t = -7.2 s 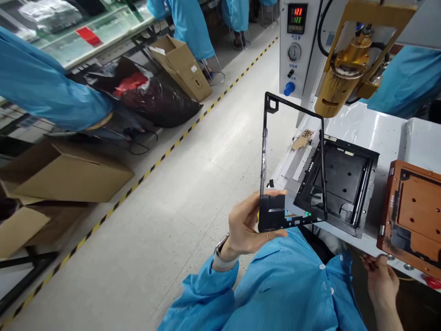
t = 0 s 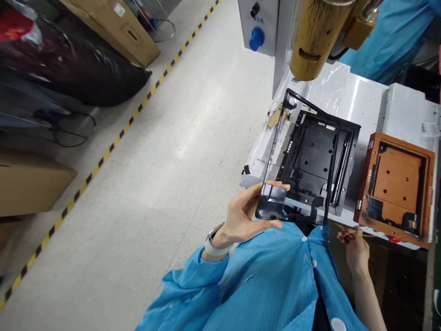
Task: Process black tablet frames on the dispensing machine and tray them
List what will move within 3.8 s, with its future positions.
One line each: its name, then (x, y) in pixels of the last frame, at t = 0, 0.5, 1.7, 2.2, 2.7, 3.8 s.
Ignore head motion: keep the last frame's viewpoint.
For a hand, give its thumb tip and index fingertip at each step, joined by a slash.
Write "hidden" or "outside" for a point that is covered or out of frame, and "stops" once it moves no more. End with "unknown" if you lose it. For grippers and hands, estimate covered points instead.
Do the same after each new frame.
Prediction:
black tablet frame: (298, 161) (374, 199) outside stops
left hand: (287, 233)/(282, 185) (335, 282)/(339, 228) (380, 272)/(361, 278) (348, 228)/(348, 228) (329, 241)/(314, 246) (402, 282)/(390, 279)
right hand: (360, 232)/(347, 235) (343, 276)/(348, 255) outside unknown

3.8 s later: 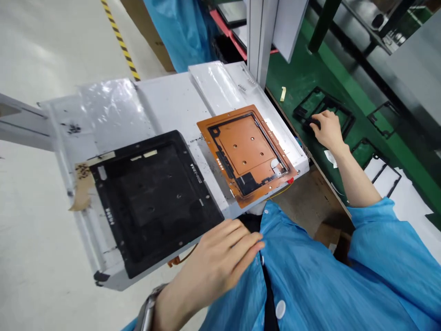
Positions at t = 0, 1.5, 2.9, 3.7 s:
black tablet frame: (156, 200) (156, 200) (161, 210) (174, 214)
black fixture lid: (156, 202) (62, 200) hidden hidden
left hand: (258, 244)/(260, 244) (134, 161)/(139, 188) unknown
right hand: (311, 126)/(310, 122) (199, 236)/(193, 229) (200, 306)/(167, 327) outside

